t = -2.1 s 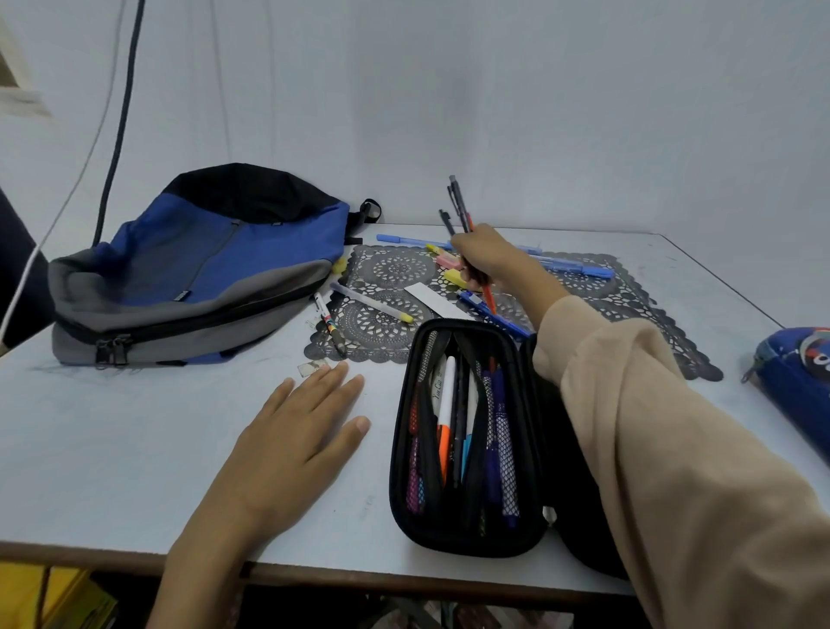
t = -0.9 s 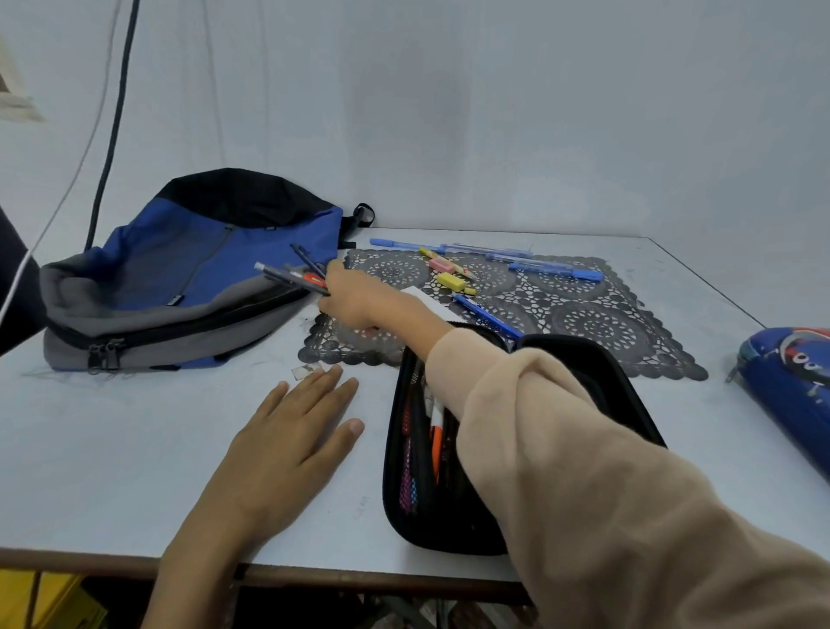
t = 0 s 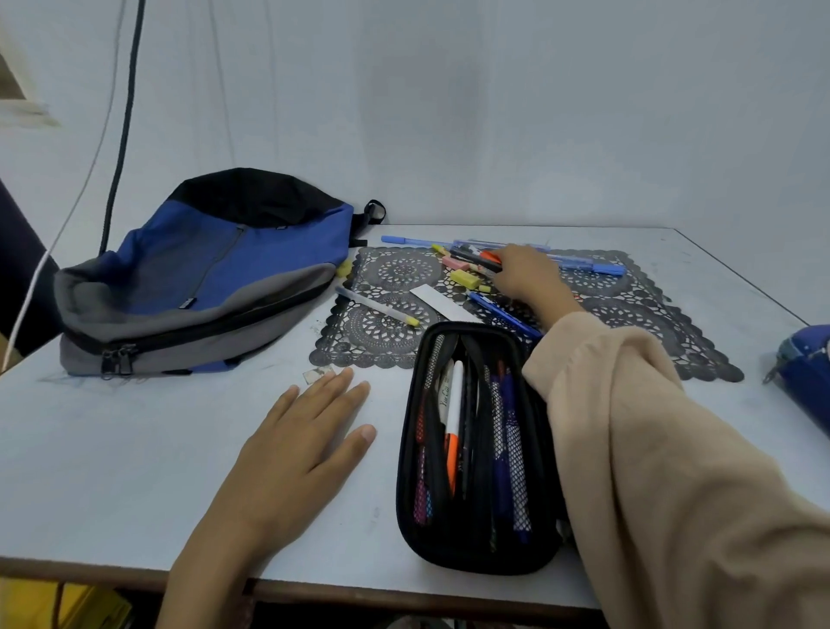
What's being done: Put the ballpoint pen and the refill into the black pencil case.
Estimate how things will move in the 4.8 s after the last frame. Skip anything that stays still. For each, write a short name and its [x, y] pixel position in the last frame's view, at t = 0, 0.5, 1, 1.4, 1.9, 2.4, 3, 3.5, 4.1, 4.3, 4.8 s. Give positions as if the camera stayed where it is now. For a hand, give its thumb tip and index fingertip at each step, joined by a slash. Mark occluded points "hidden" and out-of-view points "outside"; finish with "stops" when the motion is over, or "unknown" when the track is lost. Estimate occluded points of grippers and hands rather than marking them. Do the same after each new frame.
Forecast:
black pencil case: [490, 447] [490, 447] [490, 447] [490, 447] [490, 447] [490, 447] [548, 456] stops
bunch of dark and orange pens: [485, 259] [478, 261] [491, 262] [551, 238] [563, 260] [565, 232] [478, 362] [480, 384] [458, 413] [456, 425] [453, 409]
white patterned pen: hidden hidden hidden hidden [552, 251] [525, 286] [476, 348] [475, 373] hidden hidden hidden
yellow patterned pen: [454, 258] [476, 258] [496, 258] [553, 206] [562, 240] [567, 202] [495, 326] [486, 396] [473, 438] stops
left hand: [368, 429]/[376, 373] [369, 429]/[377, 374] [368, 430]/[375, 374] [370, 431]/[376, 374] [370, 435]/[376, 377] [371, 435]/[376, 377] [454, 391]/[430, 381] [426, 384]/[418, 405] [428, 383]/[416, 401] [430, 385]/[417, 400] [429, 388]/[427, 404]
right hand: [499, 273]/[491, 264] [489, 268]/[490, 261] [505, 280]/[507, 278] [517, 241]/[523, 242] [524, 262]/[533, 275] [515, 219]/[529, 240] [457, 332]/[456, 341] [464, 360]/[467, 356] [476, 383]/[448, 331] [451, 397]/[432, 378] [481, 306]/[477, 289]

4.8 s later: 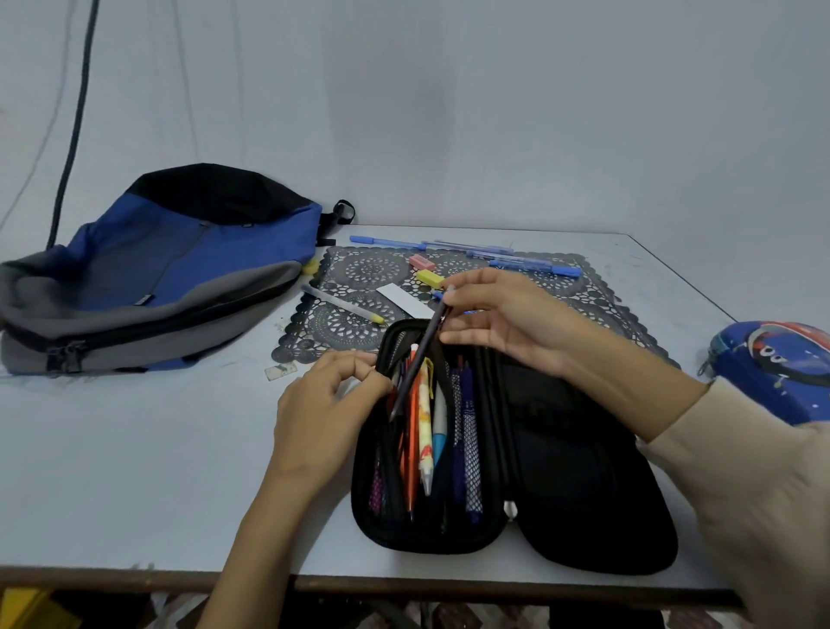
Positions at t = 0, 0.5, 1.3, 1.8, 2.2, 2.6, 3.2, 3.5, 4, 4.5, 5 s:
bunch of dark and orange pens: [412, 402] [411, 424] [413, 430] [412, 427] [414, 425] [416, 423] [419, 417] [419, 419] [418, 412] [421, 410] [363, 412]
yellow patterned pen: [425, 428] [425, 428] [425, 428] [425, 428] [432, 424] [432, 428] [437, 422] [439, 423] [461, 415] stops
left hand: [388, 380]/[386, 397] [392, 375]/[390, 389] [393, 374]/[389, 387] [407, 384]/[421, 349] [426, 399]/[430, 359] [439, 392]/[445, 355] [422, 402]/[433, 343] [428, 422]/[428, 365] [441, 397]/[439, 333] [437, 412]/[428, 334] [431, 376]/[412, 324]
right hand: [440, 302]/[437, 286] [399, 350]/[412, 347] [407, 392]/[404, 372] [417, 365]/[414, 345] [440, 373]/[430, 341] [439, 371]/[436, 327] [439, 366]/[441, 335] [437, 367]/[439, 335] [440, 368]/[434, 346] [436, 368]/[436, 346] [476, 329]/[465, 312]

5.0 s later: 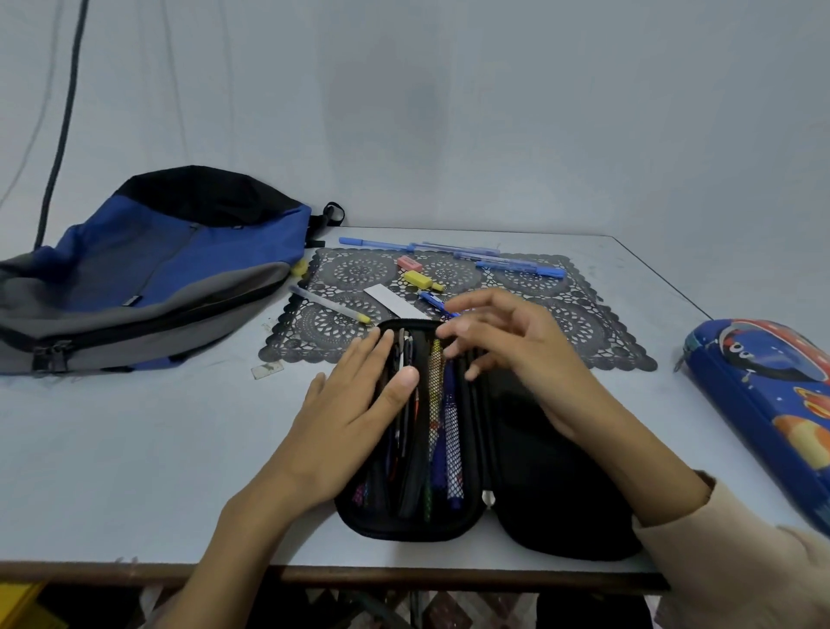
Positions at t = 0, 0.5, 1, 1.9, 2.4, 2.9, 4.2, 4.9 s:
black pencil case: [482, 436] [473, 441] [426, 444] stops
clear ballpoint pen: hidden [458, 250] [458, 250] [458, 250] [458, 250] [432, 248] [461, 241] [387, 223]
pair of translucent blue pens: [458, 249] [458, 249] [458, 249] [458, 249] [458, 249] [434, 246] [452, 247] [389, 219]
blue capped ballpoint pen: [521, 268] [521, 268] [521, 268] [499, 269] [478, 262] [453, 246] [461, 250] [405, 216]
left hand: [410, 372]/[396, 323] [416, 393]/[411, 328] [340, 359]/[350, 321] [303, 396]/[325, 358] [302, 396]/[321, 358] [306, 388]/[330, 358] [305, 387]/[327, 354] [287, 385]/[296, 336]
right hand: [456, 327]/[446, 311] [531, 397]/[540, 346] [490, 368]/[508, 310] [526, 272]/[520, 268] [502, 269]/[496, 257] [464, 251]/[461, 249] [475, 255]/[486, 242] [416, 234]/[421, 233]

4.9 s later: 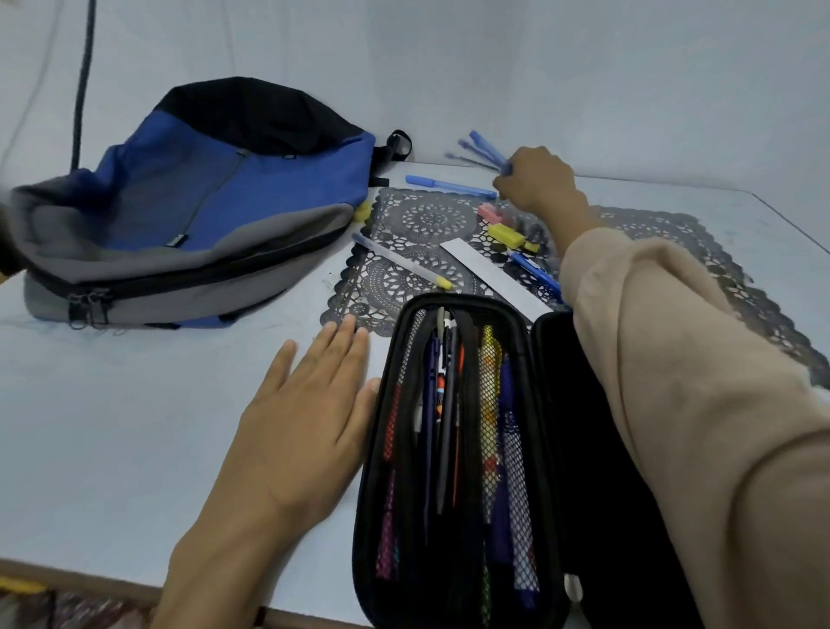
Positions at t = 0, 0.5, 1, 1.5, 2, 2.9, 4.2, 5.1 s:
blue capped ballpoint pen: [451, 187] [445, 186] [522, 202] [583, 262] [566, 271] [603, 371] [565, 358] [554, 425]
clear ballpoint pen: [475, 161] [502, 176] [532, 193] [585, 234] [552, 268] [558, 336] [542, 233] [525, 308]
pair of translucent blue pens: [485, 154] [448, 181] [544, 183] [625, 225] [586, 255] [612, 284] [593, 238] [586, 291]
blue capped ballpoint pen: [493, 152] [453, 178] [553, 178] [634, 213] [597, 252] [622, 271] [611, 235] [608, 287]
left hand: [365, 380]/[368, 306] [351, 388]/[368, 304] [373, 386]/[372, 312] [376, 391]/[371, 320] [379, 394]/[369, 322] [375, 396]/[369, 324] [376, 400]/[373, 329] [376, 395]/[375, 329]
right hand: [505, 176]/[510, 175] [484, 194]/[474, 196] [564, 213]/[556, 215] [630, 252]/[633, 251] [596, 267]/[593, 262] [621, 346]/[603, 330] [576, 284]/[564, 275] [573, 359]/[567, 336]

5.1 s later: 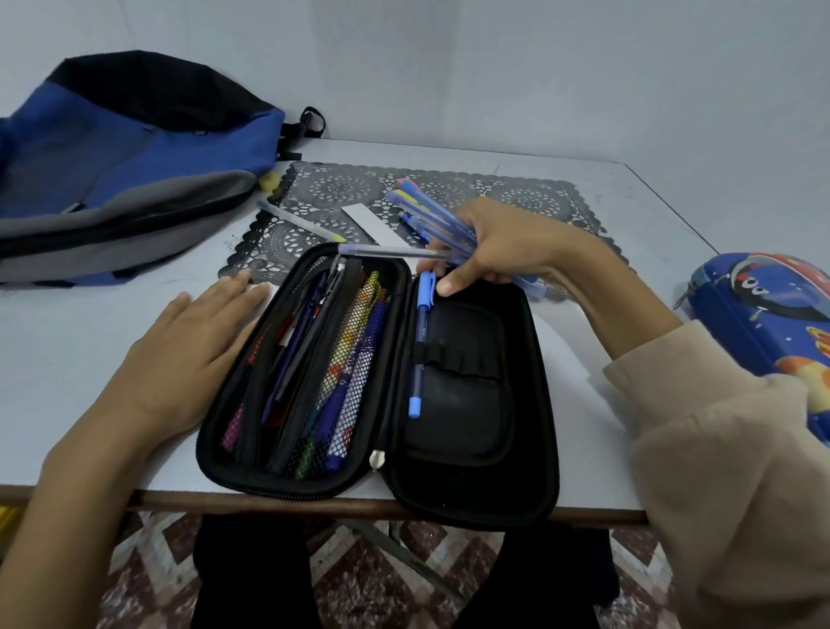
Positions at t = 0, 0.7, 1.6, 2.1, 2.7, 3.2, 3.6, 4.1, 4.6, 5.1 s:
clear ballpoint pen: [399, 252] [422, 310] [459, 310] [441, 333] [437, 343] [438, 355] stops
pair of translucent blue pens: [447, 233] [461, 223] [463, 232] [463, 199] [443, 242] [463, 232] [457, 249] [444, 266] [448, 246] [464, 257]
blue capped ballpoint pen: [456, 226] [485, 214] [471, 224] [468, 189] [457, 230] [492, 231] [485, 237] [475, 255] [530, 208] [531, 204]
left hand: [257, 323]/[270, 278] [255, 325]/[269, 278] [257, 325]/[270, 280] [254, 327]/[267, 278] [255, 328]/[267, 279] [254, 326]/[269, 277] [247, 273]/[275, 256] [417, 271]/[419, 263] [402, 268]/[396, 282] [384, 269]/[387, 267]
right hand: [440, 292]/[437, 274] [461, 276]/[462, 277] [468, 274]/[476, 274] [437, 225]/[442, 234] [451, 292]/[447, 280] [458, 266]/[457, 261] [448, 266]/[423, 272] [440, 287]/[427, 295] [487, 232]/[464, 227] [485, 200]/[474, 206]

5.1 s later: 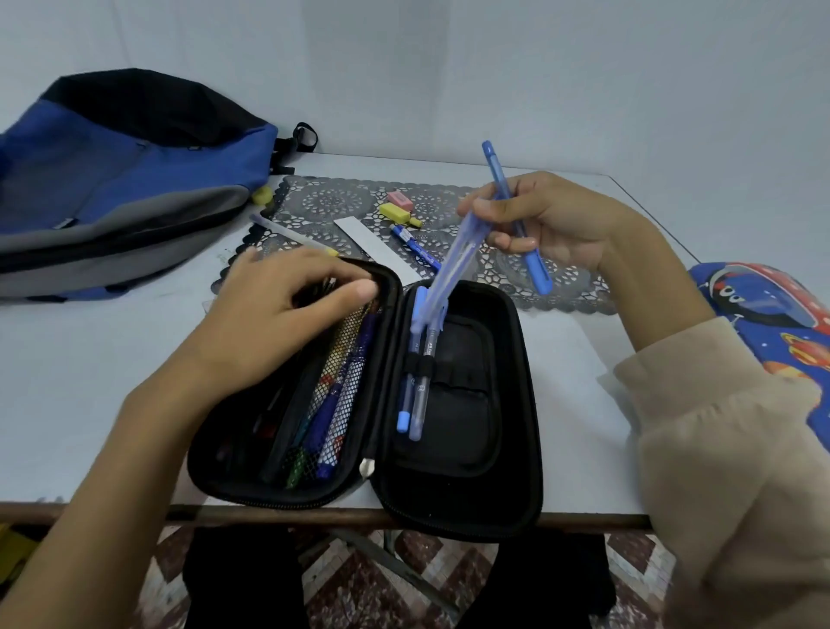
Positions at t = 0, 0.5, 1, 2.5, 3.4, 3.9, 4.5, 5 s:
pair of translucent blue pens: [451, 270] [464, 288] [459, 295] [453, 336] [452, 361] stops
blue capped ballpoint pen: [516, 218] [518, 228] [500, 242] [502, 254] [512, 240] [481, 312] [479, 319] [473, 340]
left hand: [374, 282]/[378, 280] [316, 315]/[321, 272] [257, 282]/[272, 252] [435, 390]/[432, 302] [445, 400]/[456, 356] [444, 399]/[451, 377] [443, 397]/[454, 372] [442, 397]/[453, 365]
right hand: [472, 214]/[462, 220] [469, 237]/[473, 235] [454, 251]/[464, 235] [445, 275]/[451, 265] [494, 254]/[468, 249] [482, 325]/[460, 317] [479, 334]/[456, 322] [471, 269]/[455, 272]

